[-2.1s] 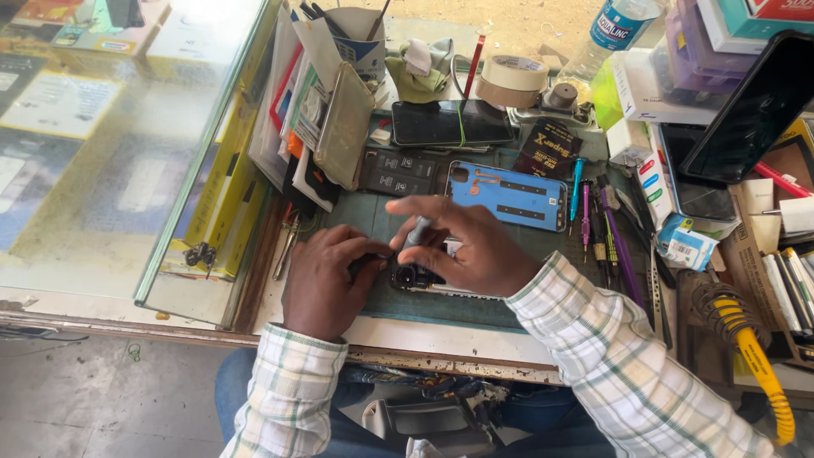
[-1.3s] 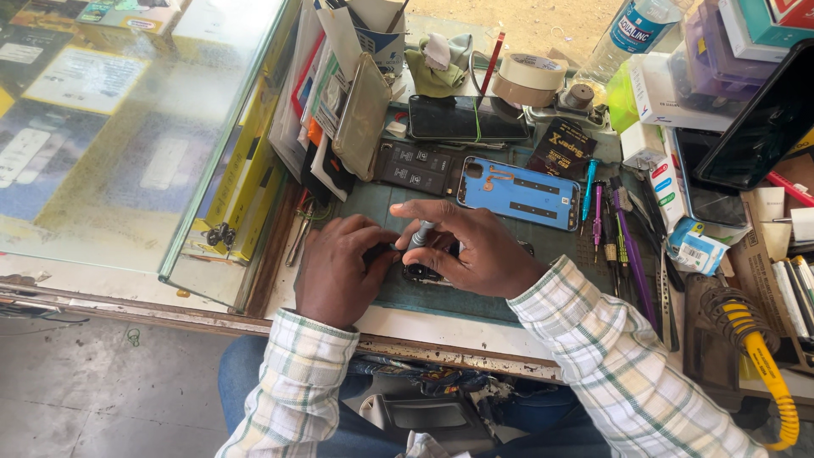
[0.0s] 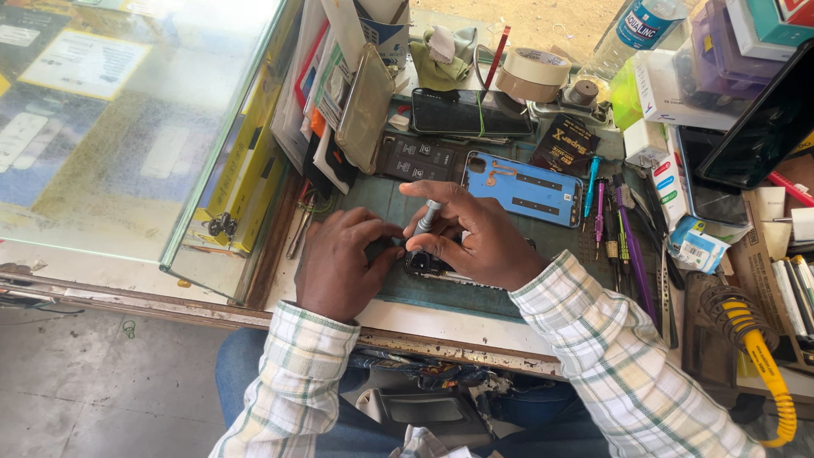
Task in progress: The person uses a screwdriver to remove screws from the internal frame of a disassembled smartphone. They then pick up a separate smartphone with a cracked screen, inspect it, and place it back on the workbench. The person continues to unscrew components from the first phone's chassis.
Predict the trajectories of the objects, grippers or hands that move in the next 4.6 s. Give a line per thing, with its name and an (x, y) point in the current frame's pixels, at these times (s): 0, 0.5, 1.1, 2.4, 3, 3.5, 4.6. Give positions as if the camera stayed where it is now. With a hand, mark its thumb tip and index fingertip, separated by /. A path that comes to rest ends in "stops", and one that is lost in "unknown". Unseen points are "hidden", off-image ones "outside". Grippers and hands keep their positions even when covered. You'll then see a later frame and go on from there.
silver precision screwdriver: (424, 224) (420, 236) (412, 244) (418, 227) (417, 228) (414, 246) (416, 243)
right hand: (414, 250)/(406, 188) (410, 267)/(399, 208) (413, 264)/(387, 216) (418, 238)/(401, 192) (417, 236)/(402, 193) (406, 263)/(390, 228) (413, 267)/(387, 220)

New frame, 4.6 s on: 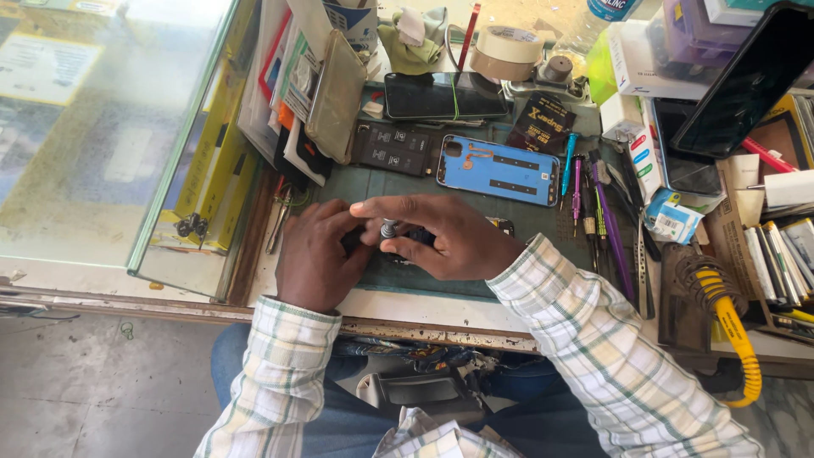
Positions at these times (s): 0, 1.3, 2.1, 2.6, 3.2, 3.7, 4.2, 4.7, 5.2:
silver precision screwdriver: (388, 232) (496, 131) (527, 127) (526, 127) (451, 167) (448, 169) (446, 171) stops
left hand: (368, 246)/(366, 227) (380, 241)/(384, 227) (512, 261)/(512, 258) (428, 212)/(421, 220) (394, 206)/(401, 217) (396, 204)/(403, 215) (394, 203)/(400, 214) (378, 196)/(382, 205) (390, 201)/(391, 206)
right hand: (387, 256)/(357, 209) (471, 143)/(494, 82) (498, 135)/(526, 80) (519, 123)/(539, 61) (445, 175)/(451, 112) (440, 178)/(445, 117) (438, 183)/(445, 123) (430, 186)/(436, 128) (429, 183)/(443, 122)

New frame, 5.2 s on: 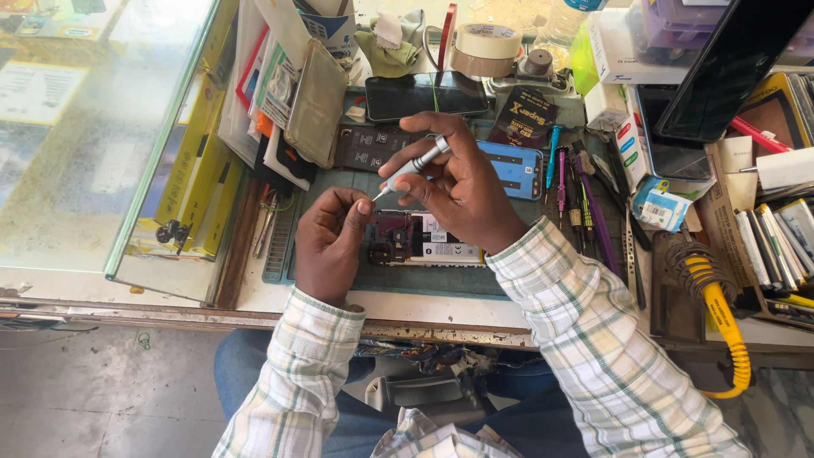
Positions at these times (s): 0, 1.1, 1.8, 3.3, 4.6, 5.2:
silver precision screwdriver: (408, 170) (381, 192) (377, 202) (381, 198) (392, 189) (376, 208)
left hand: (367, 202)/(370, 207) (391, 276)/(353, 238) (388, 276)/(355, 244) (364, 249)/(357, 238) (380, 272)/(355, 232) (382, 273)/(359, 241)
right hand: (399, 183)/(407, 123) (370, 212)/(355, 157) (369, 224)/(353, 169) (375, 202)/(372, 154) (382, 208)/(374, 153) (368, 230)/(353, 183)

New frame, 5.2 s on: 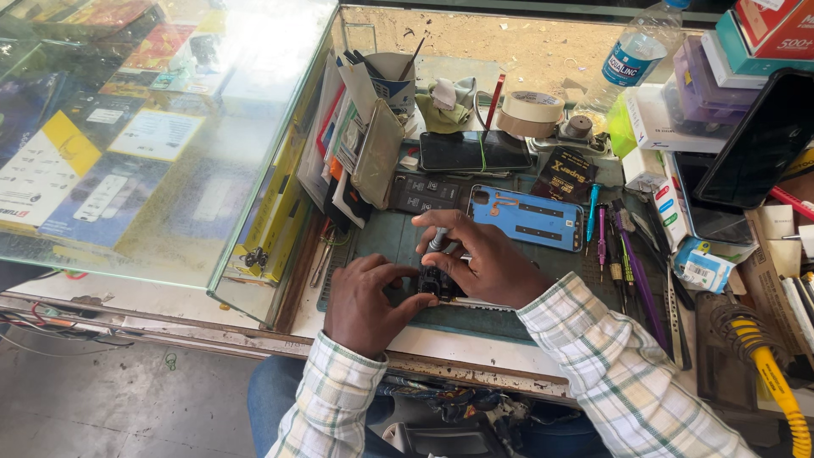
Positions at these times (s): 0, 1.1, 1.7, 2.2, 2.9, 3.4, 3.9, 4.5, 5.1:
silver precision screwdriver: (436, 244) (429, 252) (431, 251) (428, 255) (436, 243) (431, 250) (466, 217) (573, 207) (540, 253)
right hand: (427, 263)/(418, 220) (423, 274)/(406, 229) (421, 273)/(408, 228) (429, 276)/(405, 233) (423, 269)/(417, 222) (421, 274)/(412, 223) (454, 233)/(450, 179) (556, 219)/(556, 173) (533, 265)/(523, 236)

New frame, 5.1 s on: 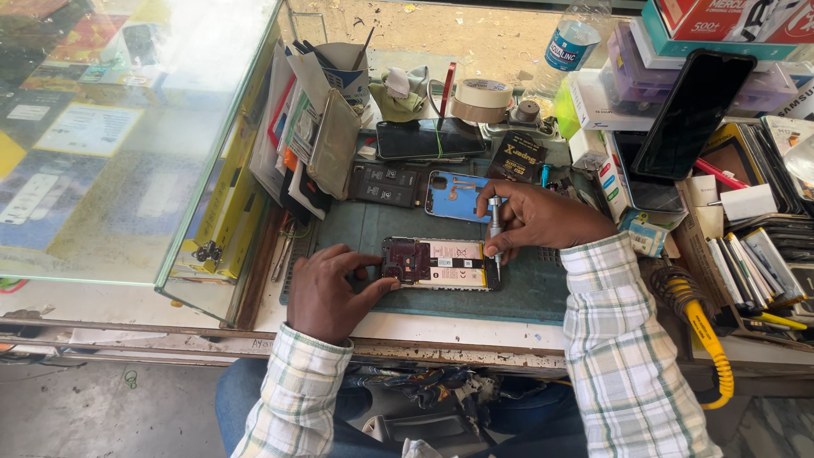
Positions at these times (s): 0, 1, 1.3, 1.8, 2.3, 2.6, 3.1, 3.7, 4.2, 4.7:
silver precision screwdriver: (495, 233) (414, 232) (412, 232) (407, 230) (406, 231) (405, 230) (438, 197) (431, 210) (418, 235) (413, 240)
left hand: (397, 287)/(376, 265) (396, 292)/(391, 259) (389, 286)/(388, 272) (379, 275)/(377, 269) (377, 273)/(377, 266) (376, 268)/(375, 264) (398, 282)/(375, 234) (405, 301)/(380, 235) stops
right hand: (488, 245)/(479, 218) (406, 241)/(405, 205) (404, 244)/(405, 209) (403, 245)/(403, 211) (404, 243)/(400, 210) (405, 243)/(399, 209) (425, 211)/(434, 159) (420, 224)/(418, 179) (408, 253)/(397, 214) (406, 258)/(390, 220)

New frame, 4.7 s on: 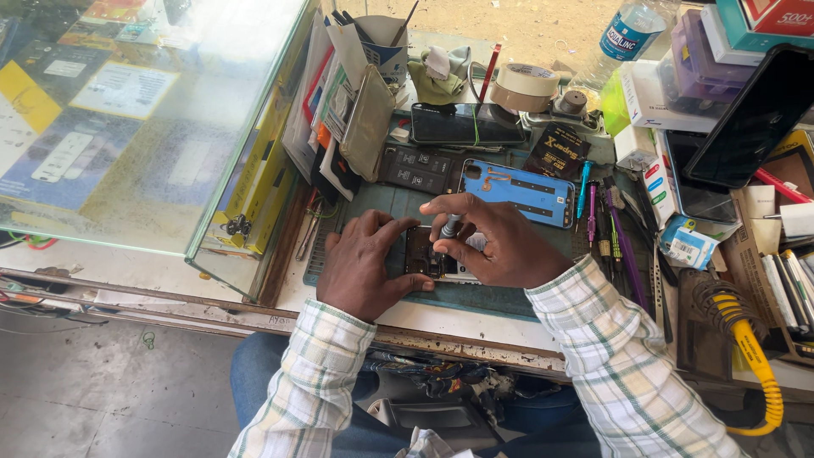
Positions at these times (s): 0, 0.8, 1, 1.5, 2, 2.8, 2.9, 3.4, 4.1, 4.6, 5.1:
silver precision screwdriver: (449, 230) (446, 230) (451, 229) (446, 231) (450, 228) (449, 233) (448, 230) (450, 226) (531, 169) (539, 159) (527, 176)
left hand: (432, 295)/(413, 221) (434, 293)/(410, 225) (435, 293)/(412, 222) (435, 291)/(412, 226) (435, 290)/(414, 222) (436, 291)/(414, 223) (434, 291)/(409, 227) (435, 289)/(415, 221) (489, 296)/(482, 260) (529, 281)/(526, 280) (445, 244)/(442, 244)
right hand: (439, 248)/(426, 207) (433, 249)/(425, 214) (433, 249)/(429, 211) (433, 251)/(425, 209) (436, 251)/(425, 205) (432, 260)/(429, 211) (438, 259)/(427, 212) (430, 254)/(424, 202) (507, 169)/(526, 122) (517, 156)/(541, 114) (520, 167)/(532, 120)

